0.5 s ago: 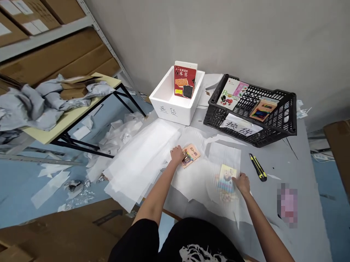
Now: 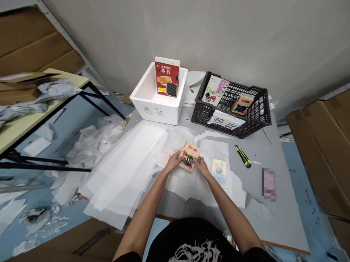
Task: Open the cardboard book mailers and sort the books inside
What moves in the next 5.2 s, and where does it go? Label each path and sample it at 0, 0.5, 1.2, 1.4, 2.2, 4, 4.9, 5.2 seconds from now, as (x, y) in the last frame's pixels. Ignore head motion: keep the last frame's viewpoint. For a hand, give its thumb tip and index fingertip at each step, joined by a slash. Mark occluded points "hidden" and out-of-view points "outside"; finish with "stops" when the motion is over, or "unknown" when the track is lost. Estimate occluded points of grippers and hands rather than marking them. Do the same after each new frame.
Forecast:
peach book with dark picture: (189, 156) (232, 160) (220, 161) stops
peach book with orange and rainbow picture: hidden (181, 155) (180, 156) (178, 158) (176, 159) (232, 165) stops
white foam wrapping sheet: (174, 154) (178, 154) (144, 163) (133, 161) (135, 161) (132, 161) hidden hidden
thin translucent foam sheet: hidden hidden (184, 144) (184, 144) (184, 144) (170, 149) (136, 167) (135, 166)
left hand: (184, 157)/(184, 155) (172, 164)/(165, 162) (128, 153)/(130, 152) (114, 150)/(117, 148) (117, 149)/(117, 143) (161, 149)/(160, 148) (118, 162)/(115, 164) (111, 161)/(110, 159)
right hand: (195, 159)/(196, 157) (231, 160)/(234, 160) (180, 161)/(181, 153) (177, 163)/(181, 153) (177, 160)/(177, 150) unknown

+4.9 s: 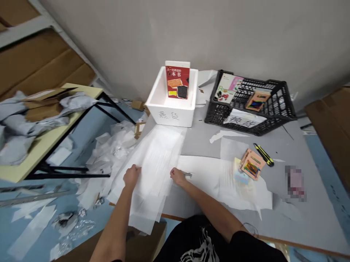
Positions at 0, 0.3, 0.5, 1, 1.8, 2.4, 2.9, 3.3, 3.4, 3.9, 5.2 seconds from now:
translucent foam sheet with torn edge: (238, 171) (238, 171) (238, 171) (238, 171) (238, 171) (238, 171) (247, 171) (214, 170) (198, 169) (153, 187) (169, 179)
stack of long white foam sheets: (149, 178) (151, 178) (151, 179) (155, 179) (157, 173) stops
left hand: (141, 167)/(139, 168) (135, 166)/(134, 164) (135, 169)/(132, 164) (142, 172)/(140, 167) (160, 176)/(158, 167) (214, 176)/(211, 173) (247, 163)/(247, 165) (193, 159)/(189, 165) (176, 163)/(173, 169) (135, 178)/(136, 179) (235, 165)/(235, 166)
right hand: (174, 174)/(172, 175) (181, 178)/(179, 178) (175, 177)/(175, 171) (173, 176)/(174, 173) (171, 175)/(169, 172) (247, 181)/(253, 175) (246, 173)/(249, 167) (227, 155)/(215, 155) (219, 154)/(207, 154) (168, 173)/(167, 176) (255, 169)/(262, 171)

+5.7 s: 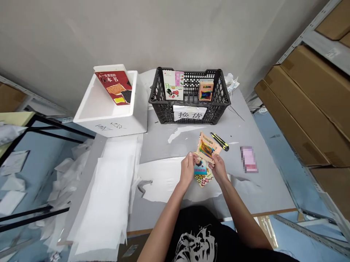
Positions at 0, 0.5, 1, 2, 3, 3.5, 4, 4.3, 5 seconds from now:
peach book with orange and rainbow picture: (208, 148) (201, 150) (203, 151) (209, 163) (200, 158) (203, 168) (201, 163) (187, 165) (170, 160)
left hand: (191, 153)/(198, 159) (186, 158)/(187, 165) (183, 159)/(188, 170) (196, 167)/(198, 164) (192, 169)/(194, 157) (193, 162)/(191, 159) (191, 154)/(192, 165) (178, 165)/(178, 168) (164, 175)/(166, 170)
right hand: (212, 153)/(213, 158) (205, 159)/(205, 158) (207, 159)/(203, 158) (217, 160)/(210, 160) (204, 161)/(201, 157) (214, 160)/(207, 160) (205, 149)/(205, 157) (200, 154)/(197, 158) (208, 158)/(209, 154)

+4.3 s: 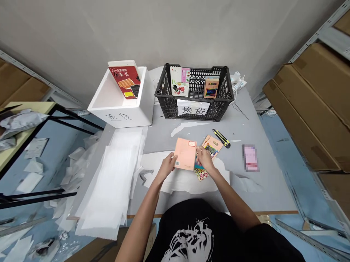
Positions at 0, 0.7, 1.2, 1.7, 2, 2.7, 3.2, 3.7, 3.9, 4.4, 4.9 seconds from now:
peach book with orange and rainbow picture: (185, 154) (169, 146) (165, 147) (159, 134) (158, 130) (154, 122) (156, 121) (179, 138) (182, 135) stops
peach book with green-edged picture: (212, 147) (212, 147) (212, 147) (212, 147) (212, 147) (212, 147) (212, 147) (212, 147) (211, 147) (210, 143) (207, 137)
left hand: (177, 155)/(178, 158) (165, 166)/(167, 162) (171, 151)/(169, 154) (172, 145)/(173, 148) (173, 143)/(174, 148) (168, 138)/(169, 145) (169, 137)/(168, 144) (176, 147)/(178, 151) (177, 148)/(176, 149) (192, 133)/(196, 142) (194, 143)/(194, 150)
right hand: (200, 147)/(197, 151) (208, 154)/(210, 149) (185, 155)/(185, 153) (187, 144)/(185, 140) (186, 143)/(186, 139) (187, 140)/(185, 139) (188, 137)/(189, 145) (212, 150)/(219, 148) (211, 151)/(216, 151) (211, 140)/(212, 144) (213, 137)/(212, 138)

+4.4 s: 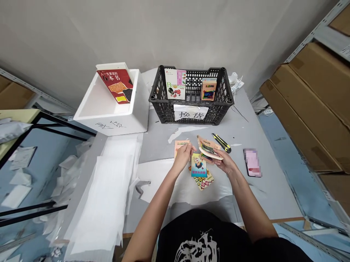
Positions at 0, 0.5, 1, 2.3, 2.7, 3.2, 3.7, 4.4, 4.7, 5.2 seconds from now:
peach book with dark picture: (204, 142) (204, 142) (204, 142) (204, 142) (204, 142) (204, 142) (204, 142) (210, 150) (209, 149) (207, 149)
peach book with green-edged picture: (211, 151) (208, 147) (194, 156) (189, 163) (189, 163) (181, 151) stops
left hand: (191, 142)/(196, 152) (194, 155)/(195, 162) (182, 150)/(186, 147) unknown
right hand: (212, 149)/(213, 152) (215, 147)/(213, 147) (201, 161)/(201, 163) (198, 152)/(202, 159) (192, 143)/(197, 154) (186, 161)/(188, 167) (191, 162)/(190, 167) (208, 158)/(217, 157) unknown

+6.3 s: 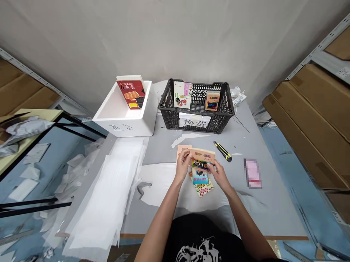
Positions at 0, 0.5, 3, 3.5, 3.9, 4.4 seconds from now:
peach book with dark picture: (202, 160) (199, 169) (191, 158) (187, 153) (189, 147) (195, 154)
right hand: (208, 163)/(206, 162) (207, 160)/(205, 163) (201, 156)/(197, 167) (192, 156)/(191, 163) (195, 154)/(192, 162) (197, 153)/(199, 160)

